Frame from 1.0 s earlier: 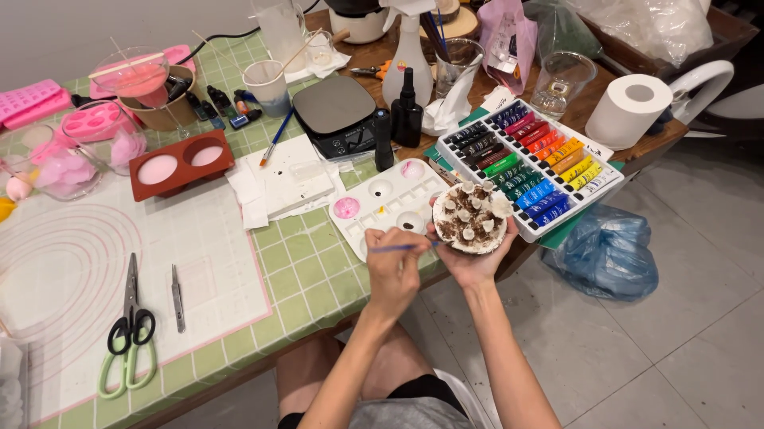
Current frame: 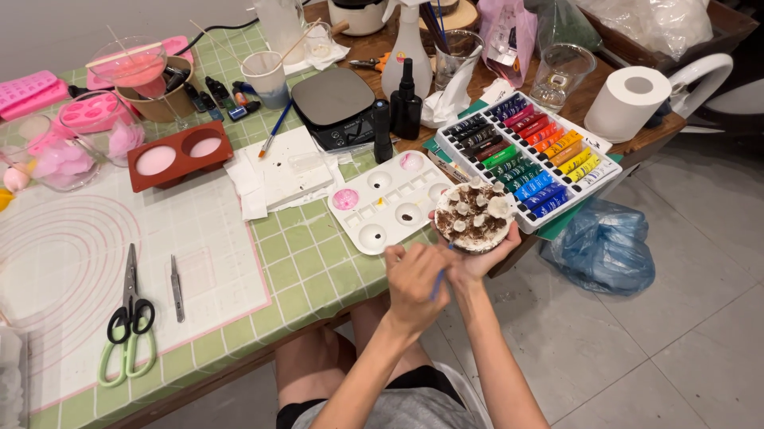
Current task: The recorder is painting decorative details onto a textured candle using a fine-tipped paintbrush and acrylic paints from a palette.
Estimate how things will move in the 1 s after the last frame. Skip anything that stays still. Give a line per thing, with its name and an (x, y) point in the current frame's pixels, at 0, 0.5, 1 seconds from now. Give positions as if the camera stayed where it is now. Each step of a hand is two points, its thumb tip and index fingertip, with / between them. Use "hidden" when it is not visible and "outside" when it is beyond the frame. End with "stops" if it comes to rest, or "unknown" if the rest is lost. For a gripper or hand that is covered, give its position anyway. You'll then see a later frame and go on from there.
blue fine-tipped paintbrush: (441, 275) (442, 284) (389, 220)
left hand: (435, 265)/(448, 259) (453, 280)/(462, 277) (408, 219)/(417, 222)

